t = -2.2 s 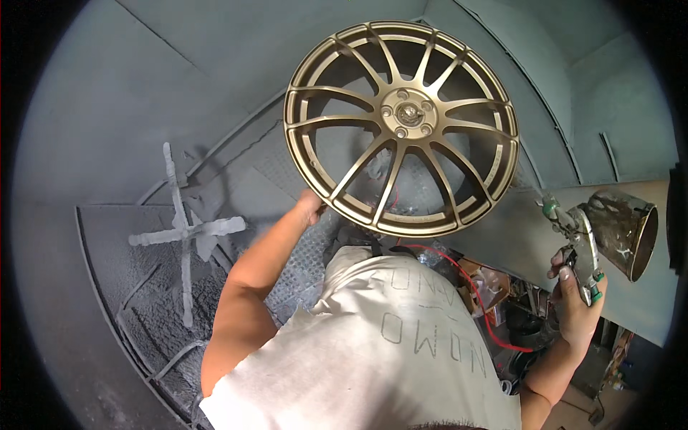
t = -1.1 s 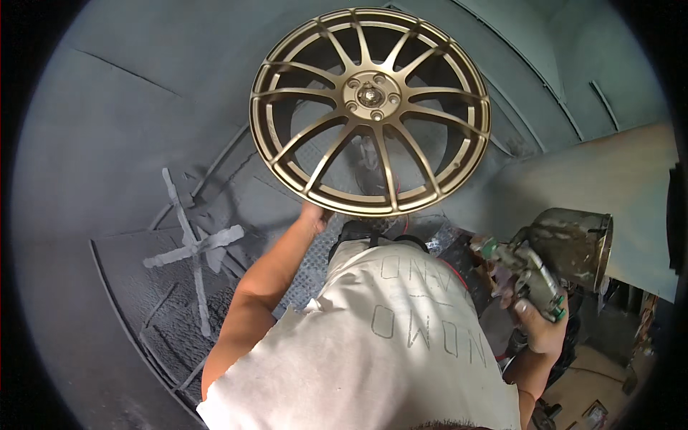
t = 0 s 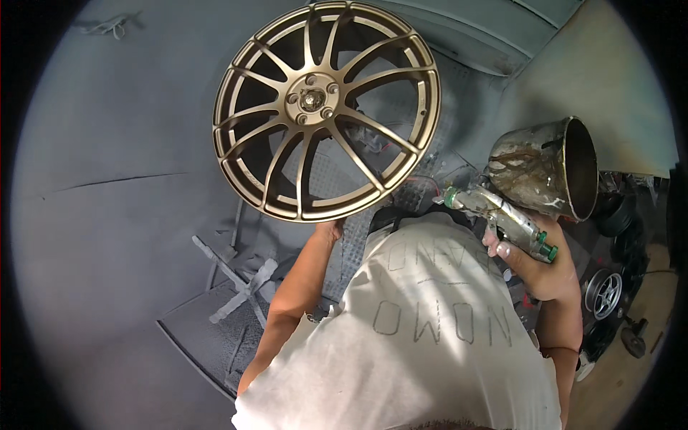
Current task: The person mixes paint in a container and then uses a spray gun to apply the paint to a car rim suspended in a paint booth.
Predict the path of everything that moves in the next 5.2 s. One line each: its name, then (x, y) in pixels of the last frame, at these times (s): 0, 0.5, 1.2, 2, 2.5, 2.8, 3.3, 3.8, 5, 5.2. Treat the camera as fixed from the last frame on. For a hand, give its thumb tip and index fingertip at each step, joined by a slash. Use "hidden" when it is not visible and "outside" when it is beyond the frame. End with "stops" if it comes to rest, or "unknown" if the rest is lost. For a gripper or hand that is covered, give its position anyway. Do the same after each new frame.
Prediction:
bronze car rim: (320, 107) (320, 96) (311, 89) (316, 112) (330, 134) (331, 163) (337, 202) (333, 235) (330, 280) (325, 282)
spray gun with metal cup: (518, 206) (543, 191) (516, 232) (469, 300) (483, 368) (436, 390) (435, 411) (394, 420) (396, 428) outside
left hand: (334, 197)/(341, 196) (340, 190)/(347, 187) (310, 185)/(319, 181) (314, 206)/(332, 200) (291, 206)/(307, 199) (310, 247)/(324, 240) (311, 264)/(324, 257) (310, 293)/(324, 287) (298, 310)/(304, 306) (294, 310)/(299, 307)
right hand: (501, 249)/(493, 225) (517, 220)/(515, 191) (491, 270)/(489, 235) (444, 328)/(446, 302) (453, 375)/(459, 362) (416, 400)/(419, 388) (416, 411)/(421, 404) (382, 423)/(384, 417) (387, 422)/(395, 419) (354, 422)/(359, 418)

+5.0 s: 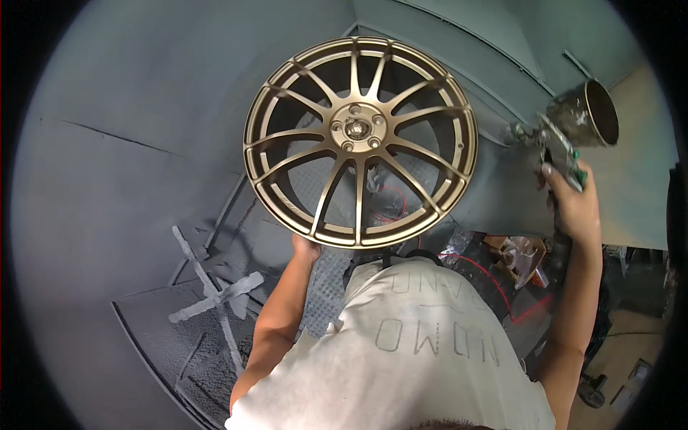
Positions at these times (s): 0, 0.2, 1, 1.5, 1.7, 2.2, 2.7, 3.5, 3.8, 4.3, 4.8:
bronze car rim: (359, 138) (352, 144) (345, 139) (358, 146) (361, 145) (370, 137) (371, 128) (368, 123) (364, 121) (360, 125) (362, 117)
spray gun with metal cup: (561, 138) (518, 99) (509, 67) (483, 53) (488, 56) (518, 122) (453, 99) (428, 61) (412, 54) (502, 48) (541, 112)
left hand: (303, 219)/(311, 215) (295, 228)/(303, 223) (327, 239)/(331, 235) (349, 245)/(349, 239) (317, 234)/(325, 230) (351, 224)/(354, 221) (392, 212)/(397, 212) (371, 206)/(377, 203) (326, 193)/(333, 191) (305, 171)/(309, 170) (419, 199)/(422, 196)
right hand: (545, 170)/(548, 166) (499, 133)/(501, 134) (503, 95)/(506, 93) (477, 76)/(479, 74) (487, 78)/(491, 72) (528, 144)/(527, 133) (462, 122)/(459, 121) (431, 80)/(426, 79) (419, 76)/(417, 74) (497, 60)/(499, 65) (543, 126)/(543, 125)

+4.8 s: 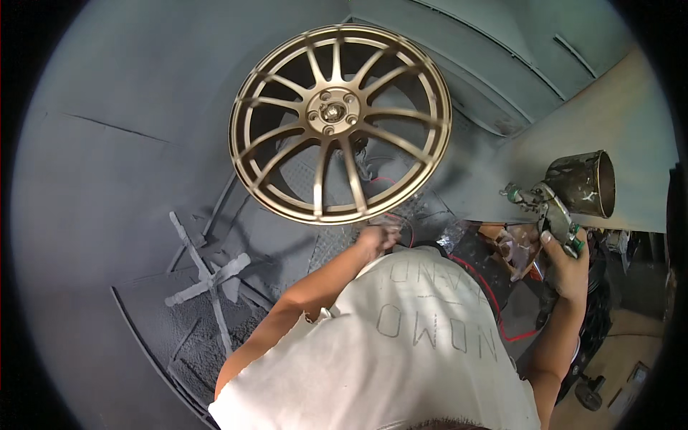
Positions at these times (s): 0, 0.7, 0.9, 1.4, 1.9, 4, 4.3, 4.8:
bronze car rim: (338, 119) (353, 118) (363, 113) (388, 114) (368, 111) (368, 107) (367, 103) (362, 101)
spray gun with metal cup: (557, 206) (535, 233) (532, 232) (532, 218) (470, 176) (605, 165) (589, 188) (577, 217)
left hand: (386, 226)/(391, 223) (388, 226)/(389, 218) (388, 224)/(389, 216) (387, 223)/(393, 217) (376, 216)/(383, 218) (357, 218)/(364, 218) (385, 219)/(390, 218) (383, 219)/(389, 216)
right hand: (546, 235)/(550, 225) (531, 274)/(523, 251) (533, 273)/(522, 255) (530, 267)/(520, 248) (476, 236)/(465, 213) (589, 209)/(588, 185) (583, 246)/(585, 202) (571, 266)/(572, 225)

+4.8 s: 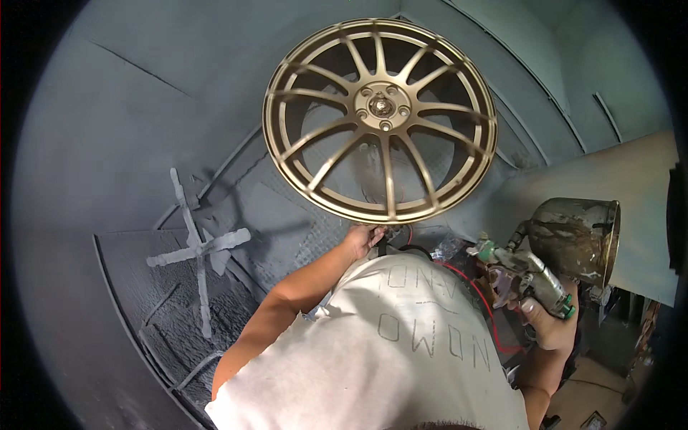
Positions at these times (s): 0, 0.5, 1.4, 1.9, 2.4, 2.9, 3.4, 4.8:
spray gun with metal cup: (542, 267) (545, 242) (534, 129) (519, 249) (511, 259) (563, 246) (552, 212) (639, 177)
left hand: (375, 223)/(381, 221) (380, 225)/(384, 223) (355, 229)/(358, 224) (323, 238)/(322, 233) (432, 242)/(433, 241) (513, 303)/(504, 283) (494, 297)/(496, 291) (307, 159)/(312, 157)
right hand: (527, 304)/(537, 271) (527, 278)/(535, 260) (501, 147)/(505, 151) (498, 260)/(500, 251) (494, 271)/(493, 261) (547, 262)/(541, 241) (542, 259)/(521, 234) (629, 197)/(629, 195)

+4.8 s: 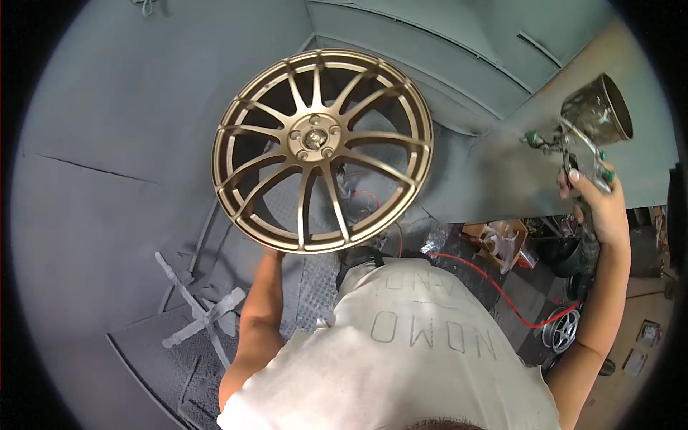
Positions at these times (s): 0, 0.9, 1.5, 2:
bronze car rim: (320, 145) (324, 133) (353, 131) (349, 127)
spray gun with metal cup: (583, 142) (581, 208) (570, 202) (490, 86)
left hand: (271, 219)/(275, 214) (400, 241)/(405, 240) (378, 235)/(383, 228) (370, 238)/(373, 228)
right hand: (574, 170)/(577, 163) (586, 242)/(580, 213) (575, 246)/(557, 223) (500, 137)/(484, 105)

